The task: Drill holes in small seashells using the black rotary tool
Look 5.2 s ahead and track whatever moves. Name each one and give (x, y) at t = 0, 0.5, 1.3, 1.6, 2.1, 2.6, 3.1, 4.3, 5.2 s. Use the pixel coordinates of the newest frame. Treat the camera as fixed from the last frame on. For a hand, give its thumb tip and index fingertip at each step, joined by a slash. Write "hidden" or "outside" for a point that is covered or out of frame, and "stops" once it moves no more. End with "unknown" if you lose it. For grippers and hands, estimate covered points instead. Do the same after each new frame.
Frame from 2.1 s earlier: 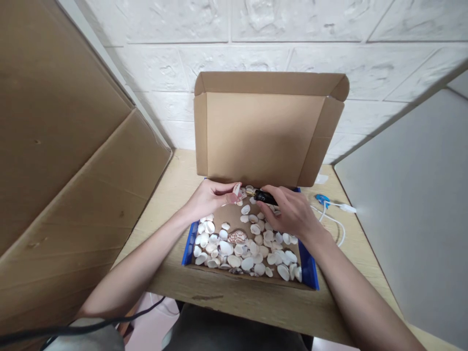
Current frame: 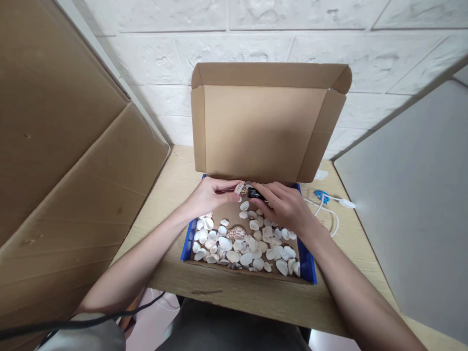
left hand: (243, 197)/(247, 181) (239, 186)/(242, 175) (239, 189)/(242, 179) (242, 192)/(243, 179) (239, 187)/(240, 175) (238, 188)/(240, 175) (239, 188)/(241, 177) (242, 192)/(243, 178) (246, 199)/(249, 184)
right hand: (254, 200)/(252, 186) (258, 197)/(256, 184) (259, 198)/(254, 184) (256, 198)/(252, 182) (259, 194)/(256, 181) (261, 192)/(258, 180) (259, 195)/(257, 182) (260, 198)/(257, 187) (253, 201)/(252, 190)

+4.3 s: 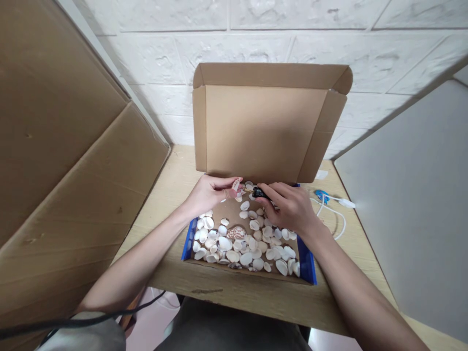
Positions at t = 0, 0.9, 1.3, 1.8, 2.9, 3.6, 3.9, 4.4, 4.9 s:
left hand: (242, 191)/(243, 177) (246, 198)/(249, 183) (243, 194)/(246, 180) (241, 190)/(243, 177) (244, 195)/(247, 182) (240, 188)/(242, 182) (239, 188)/(242, 182) (241, 187)/(242, 184) (241, 189)/(242, 187)
right hand: (260, 198)/(257, 187) (253, 201)/(252, 190) (257, 198)/(256, 187) (257, 197)/(256, 185) (255, 199)/(252, 185) (259, 194)/(257, 182) stops

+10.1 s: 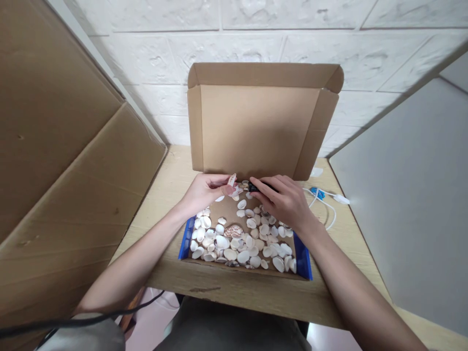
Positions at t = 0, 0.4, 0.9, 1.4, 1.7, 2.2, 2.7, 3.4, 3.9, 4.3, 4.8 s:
small speckled seashell: (232, 179) (238, 186) (238, 188) (237, 187) (233, 179) (232, 177) (232, 178) (231, 180) (232, 180) (235, 183) (237, 187)
left hand: (237, 188)/(239, 183) (241, 195)/(245, 182) (242, 197)/(246, 182) (243, 196)/(246, 181) (238, 187)/(240, 175) (236, 184)/(239, 175) (236, 184)/(239, 176) (237, 188)/(239, 179) (238, 189)/(239, 183) (240, 192)/(242, 183) (242, 196)/(245, 184)

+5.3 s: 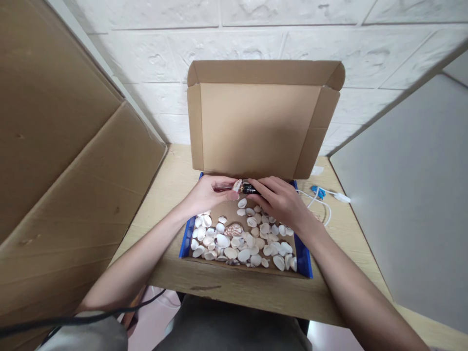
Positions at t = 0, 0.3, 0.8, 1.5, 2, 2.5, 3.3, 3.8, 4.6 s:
black rotary tool: (256, 189) (258, 187) (262, 182) (268, 178) (266, 180) (264, 185) (254, 191) (256, 189) (262, 185)
small speckled seashell: (237, 185) (237, 183) (232, 176) (234, 181) (233, 181) (232, 181) (234, 182) (237, 185) (227, 175)
left hand: (242, 195)/(246, 182) (242, 193)/(246, 181) (238, 184)/(240, 175) (240, 189)/(242, 184) (239, 190)/(242, 183) (239, 190)/(241, 176) (240, 193)/(242, 182) (239, 187)/(240, 192) (236, 181)/(235, 175)
right hand: (250, 196)/(247, 182) (252, 194)/(249, 181) (257, 187)/(255, 174) (266, 182)/(258, 167) (259, 185)/(258, 171) (257, 188)/(258, 179) (247, 201)/(246, 182) (253, 196)/(250, 181) (259, 189)/(255, 175)

